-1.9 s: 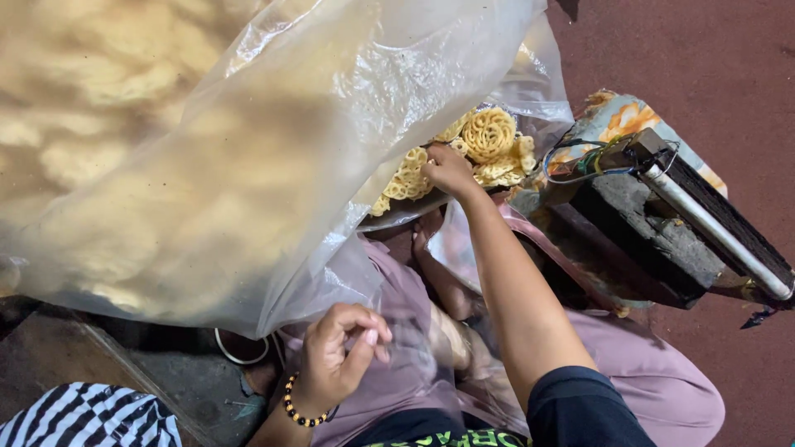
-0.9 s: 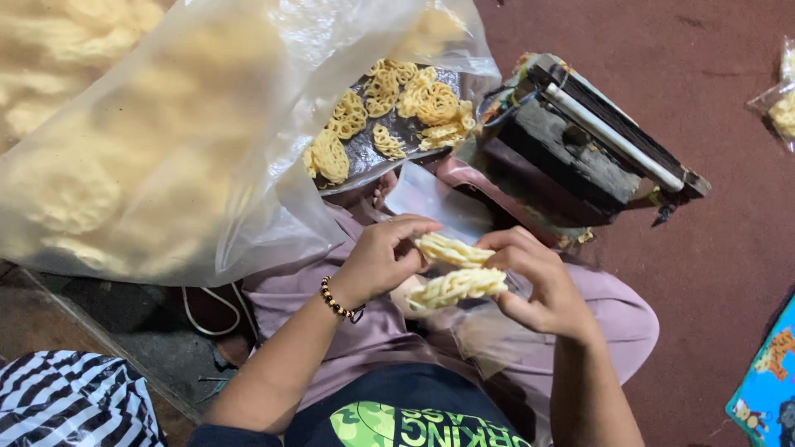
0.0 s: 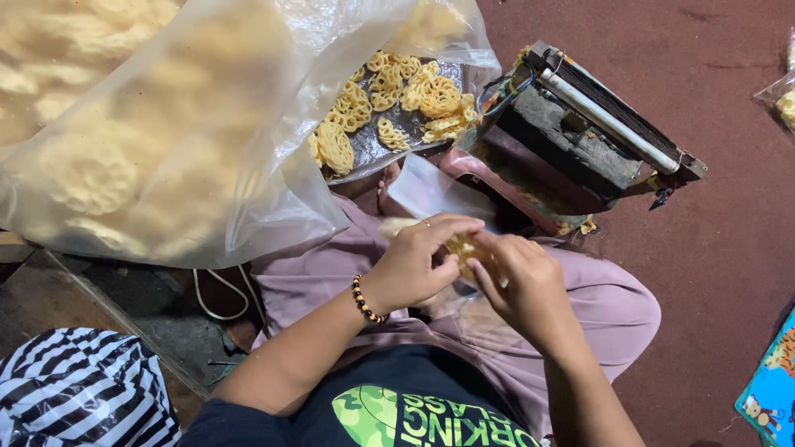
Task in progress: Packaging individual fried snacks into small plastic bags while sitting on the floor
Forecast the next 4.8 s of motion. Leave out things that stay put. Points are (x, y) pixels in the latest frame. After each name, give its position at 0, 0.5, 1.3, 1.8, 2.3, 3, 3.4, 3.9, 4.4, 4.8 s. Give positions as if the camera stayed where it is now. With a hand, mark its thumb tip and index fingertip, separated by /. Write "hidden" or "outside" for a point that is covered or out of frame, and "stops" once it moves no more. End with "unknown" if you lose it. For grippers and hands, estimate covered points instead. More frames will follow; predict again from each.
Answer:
pair of pale lattice crackers: (460, 252) (466, 275) (452, 313) (493, 275) (526, 248) (573, 211) (573, 182) (559, 175) stops
small clear plastic bag: (457, 276) (442, 298) (452, 311) (499, 278) (534, 255) (572, 215) (576, 179) (562, 176) stops
left hand: (454, 259)/(482, 225) (417, 308)/(433, 261) (454, 317)/(471, 273) (471, 262)/(496, 237) (486, 233)/(484, 234) (510, 198)/(522, 197) (561, 128)/(561, 132) (553, 112)/(552, 113) (554, 111)/(552, 111) (553, 119)/(552, 119)
right hand: (473, 261)/(474, 236) (519, 249)/(510, 225) (488, 298)/(493, 300) (552, 267)/(543, 262) (584, 271)/(583, 278) (593, 259)/(592, 255) (647, 181)/(644, 181) (631, 171)/(629, 173) (629, 169)/(627, 171) (634, 176)/(633, 176)

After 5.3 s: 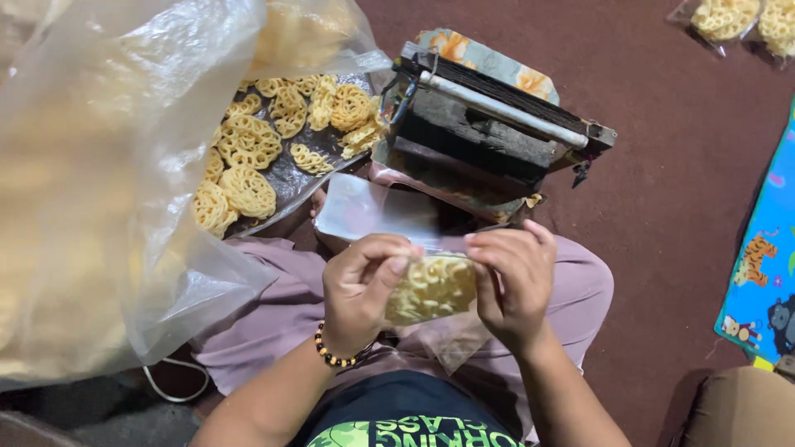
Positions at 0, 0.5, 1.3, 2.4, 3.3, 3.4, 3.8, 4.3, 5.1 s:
pair of pale lattice crackers: (431, 288) (330, 415) outside outside stops
small clear plastic bag: (434, 288) (344, 409) outside outside stops
pair of pale lattice crackers: (250, 166) (250, 166) (250, 166) (250, 166) (250, 166) (250, 166) (250, 166) (250, 166) (282, 162)
small clear plastic bag: hidden hidden hidden (430, 314) (381, 310) (379, 318) (378, 304) (306, 293) (296, 327)
left hand: (414, 259)/(417, 258) (305, 335)/(314, 323) outside (405, 304)/(447, 294) (344, 298)/(350, 273) (367, 319)/(372, 305) (334, 346)/(350, 308) (288, 308)/(271, 275) (267, 309)/(287, 278)
right hand: (464, 275)/(464, 255) (528, 311)/(506, 296) (458, 398)/(435, 360) (464, 310)/(461, 302) (416, 317)/(421, 239) (394, 338)/(388, 253) (418, 245)/(418, 247) (407, 243)/(420, 211) (262, 155)/(273, 149)

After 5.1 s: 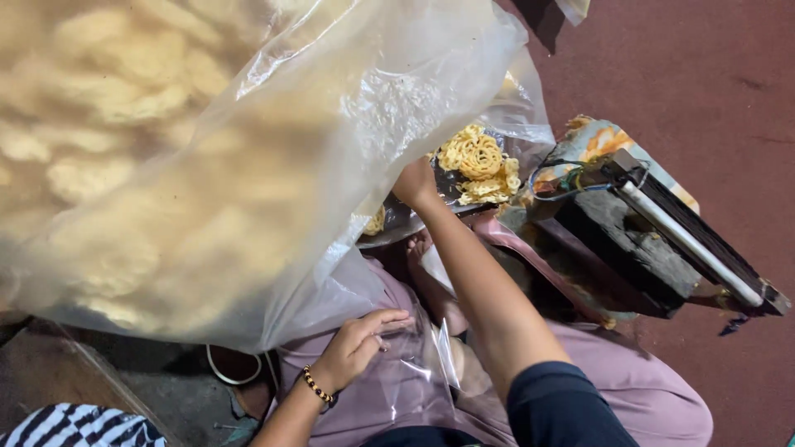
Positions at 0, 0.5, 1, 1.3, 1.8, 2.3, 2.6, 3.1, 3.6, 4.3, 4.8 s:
pair of pale lattice crackers: (409, 189) (413, 185) (379, 210) (426, 219) (681, 416) (650, 395) (637, 388) (562, 358) (543, 358) (537, 382) (504, 345)
small clear plastic bag: (404, 370) (410, 354) (417, 349) (404, 372) (540, 412) (562, 413) (559, 416) (530, 391) (528, 394) (526, 402) (498, 367)
left hand: (377, 340)/(407, 316) (386, 331)/(404, 330) (385, 330)/(408, 327) (383, 334)/(388, 338) (535, 350)/(551, 366) (551, 371)/(576, 352) (552, 373)/(581, 352) (521, 366)/(546, 340) (523, 371)/(551, 349) (493, 381)/(512, 339) (465, 345)/(489, 285)
right hand: (390, 174)/(401, 171) (415, 163)/(431, 157) (378, 200)/(397, 187) (438, 224)/(438, 214) outside/(681, 390) (625, 412)/(667, 398) (609, 397)/(654, 392) (563, 377)/(585, 372) (550, 387)/(566, 368) (580, 423)/(567, 431) (549, 378)/(535, 380)

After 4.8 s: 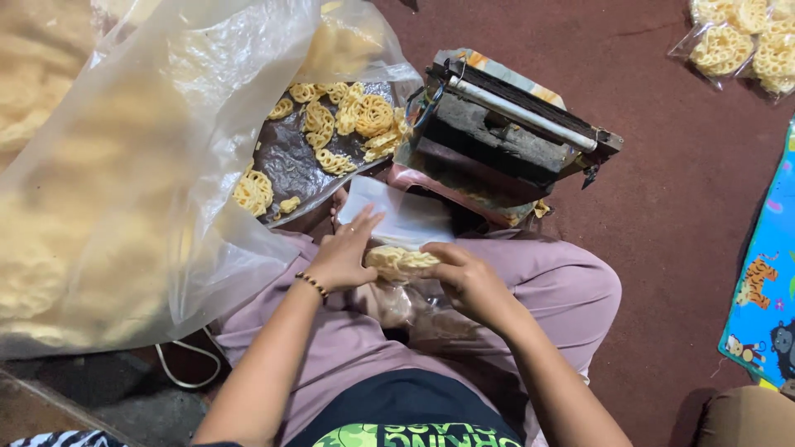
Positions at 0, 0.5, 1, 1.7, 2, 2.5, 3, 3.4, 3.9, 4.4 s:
pair of pale lattice crackers: (401, 262) (428, 305) (398, 332) (425, 312) (428, 297) (452, 280) (466, 254) (484, 191) stops
small clear plastic bag: (401, 283) (424, 314) (398, 326) (427, 306) (434, 294) (457, 282) (465, 258) (489, 185) stops
left hand: (376, 277)/(385, 220) (402, 330)/(416, 289) (404, 304)/(408, 281) (422, 298)/(431, 255) (400, 262)/(408, 251) (405, 248)/(411, 249) (423, 237)/(429, 237) (469, 120)/(468, 123) (472, 112)/(470, 116) (469, 127)/(470, 128)
right hand: (437, 274)/(425, 279) (477, 288)/(451, 279) (425, 312)/(425, 306) (487, 270)/(480, 262) (502, 275)/(501, 267) (525, 276)/(523, 277) (520, 269)/(514, 265) (557, 156)/(554, 160) (557, 154)/(555, 156) (563, 166)/(560, 166)

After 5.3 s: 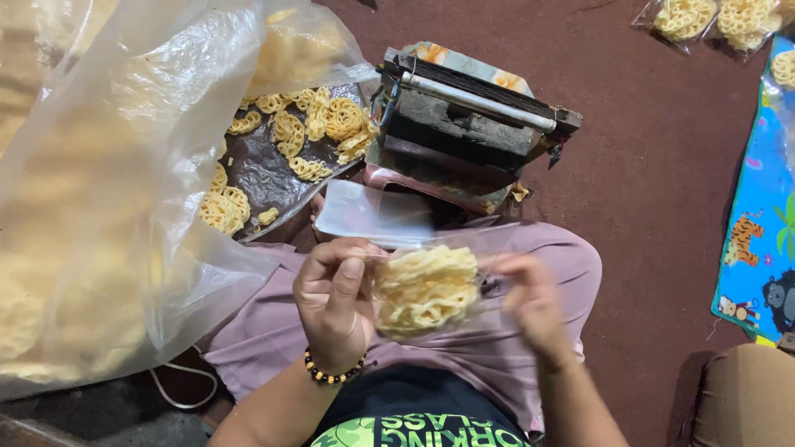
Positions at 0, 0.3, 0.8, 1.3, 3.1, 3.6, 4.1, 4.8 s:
small clear plastic bag: hidden hidden (469, 317) (422, 288) (414, 292) (416, 251) (345, 257) (325, 271)
golden spiral cracker: (343, 118) (343, 118) (343, 118) (343, 118) (343, 118) (343, 118) (343, 118) (288, 176)
left hand: (364, 264)/(367, 258) (421, 302)/(412, 266) (444, 325)/(455, 320) (404, 262)/(401, 249) outside/(676, 320) (384, 286)/(342, 220) (278, 278)/(282, 273) (260, 278)/(265, 265)
right hand: (503, 312)/(490, 266) (443, 336)/(443, 278) (575, 259)/(585, 218) (461, 264)/(458, 240) (399, 261)/(401, 268) (446, 252)/(441, 257) (339, 152)/(334, 149) (275, 165)/(287, 137)

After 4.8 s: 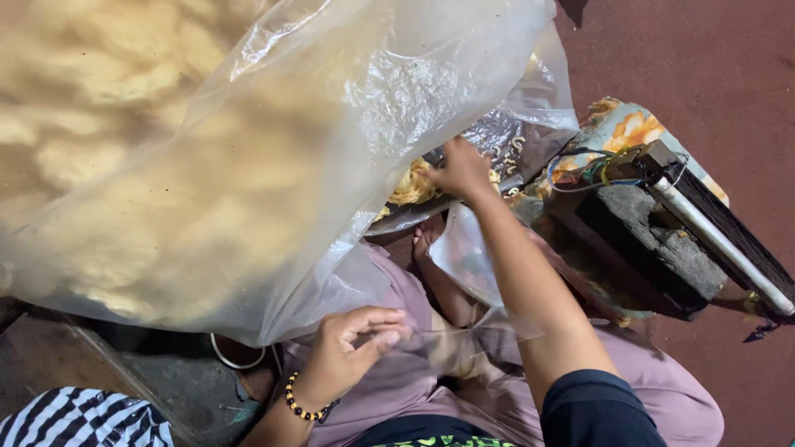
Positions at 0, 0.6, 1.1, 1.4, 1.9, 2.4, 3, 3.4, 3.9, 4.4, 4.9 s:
small clear plastic bag: (453, 341) (403, 330) (477, 356) (482, 347) (475, 395) (478, 399) (532, 418) (527, 412) (474, 404) (511, 415) (516, 409)
golden spiral cracker: (416, 181) (512, 191) (539, 328) (563, 339) (558, 355) (588, 351) outside outside (635, 416) (569, 387) (525, 393)
left hand: (399, 337)/(404, 319) (379, 327)/(403, 288) (457, 351)/(466, 311) (433, 350)/(462, 311) (472, 382)/(510, 323) (496, 413)/(498, 338) (504, 413)/(526, 402) (484, 391)/(515, 348) (492, 387)/(521, 323) (501, 363)/(524, 384) (495, 387)/(521, 354)
right hand: (416, 172)/(437, 143) (522, 211)/(547, 185) (555, 348)/(573, 318) (578, 359)/(595, 331) (574, 375)/(592, 349) (599, 372)/(617, 345) outside outside/(570, 439) (648, 439)/(655, 402) (576, 420)/(619, 401) (519, 428)/(540, 391)

